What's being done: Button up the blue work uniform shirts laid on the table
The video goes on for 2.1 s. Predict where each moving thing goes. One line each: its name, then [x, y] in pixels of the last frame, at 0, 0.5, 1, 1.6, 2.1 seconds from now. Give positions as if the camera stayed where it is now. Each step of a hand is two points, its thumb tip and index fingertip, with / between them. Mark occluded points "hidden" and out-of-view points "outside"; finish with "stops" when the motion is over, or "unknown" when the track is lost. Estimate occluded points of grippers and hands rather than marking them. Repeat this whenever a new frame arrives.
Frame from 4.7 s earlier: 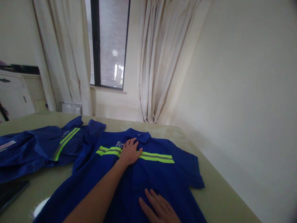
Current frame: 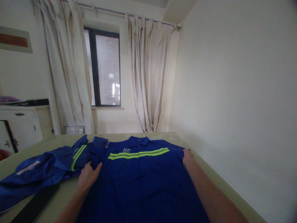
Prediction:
left hand: [100, 162]/[91, 162] [97, 156]/[97, 154] unknown

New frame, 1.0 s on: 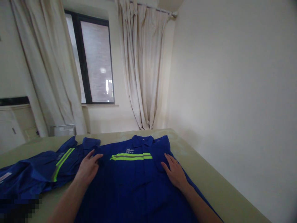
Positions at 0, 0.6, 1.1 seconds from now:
right hand: [162, 162]/[164, 154] [162, 164]/[167, 156] [165, 156]/[169, 151]

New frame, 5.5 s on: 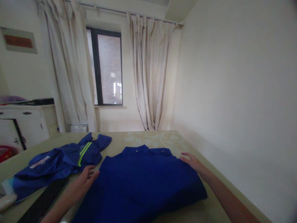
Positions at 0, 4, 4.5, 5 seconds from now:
blue work shirt with reflective stripe: [144, 183] [190, 154] stops
blue work shirt with chest pockets: [65, 161] [149, 174] stops
light blue face mask: [8, 186] [104, 172] [81, 172] [50, 172]
left hand: [100, 169]/[97, 168] [116, 176]/[119, 169] unknown
right hand: [181, 156]/[179, 155] [171, 162]/[167, 151] [170, 161]/[167, 149] [170, 164]/[165, 157]

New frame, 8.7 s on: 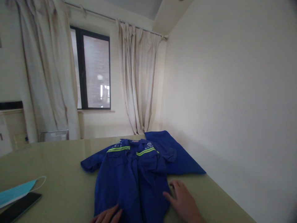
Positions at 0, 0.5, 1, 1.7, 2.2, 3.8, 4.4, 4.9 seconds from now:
blue work shirt with chest pockets: [132, 180] [129, 191] [128, 189] [134, 195] [129, 192] [132, 200] [124, 183] [123, 168]
right hand: [165, 192]/[169, 187] outside/[155, 220] [163, 177]/[158, 176] [175, 208]/[172, 172] [162, 180]/[157, 171] [198, 222]/[190, 205] [130, 169]/[134, 159] [130, 152]/[131, 149]

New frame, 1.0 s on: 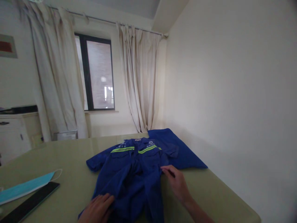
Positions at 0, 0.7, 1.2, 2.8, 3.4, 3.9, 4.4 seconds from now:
blue work shirt with chest pockets: [132, 180] [138, 186] [133, 182] [137, 190] [129, 176] [127, 163] [126, 167]
left hand: [110, 210]/[116, 199] [116, 196]/[113, 181] [143, 213]/[150, 197] [122, 183]/[120, 176] [116, 172]/[117, 164] [117, 157]/[118, 155] [115, 170]/[117, 162]
right hand: [163, 169]/[160, 169] [174, 196]/[173, 165] [163, 171]/[159, 165] [196, 209]/[189, 194] [134, 163]/[137, 155] [133, 149]/[135, 146] [137, 158]/[136, 160]

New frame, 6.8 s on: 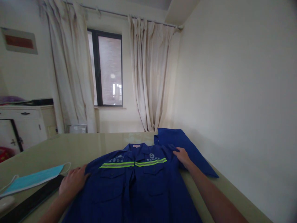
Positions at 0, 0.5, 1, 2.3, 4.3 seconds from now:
blue work shirt with chest pockets: [132, 186] [142, 175] [140, 172] [137, 178] [138, 176]
right hand: [175, 151]/[174, 150] [178, 142]/[180, 137] [138, 166]/[142, 156] outside/[143, 213] unknown

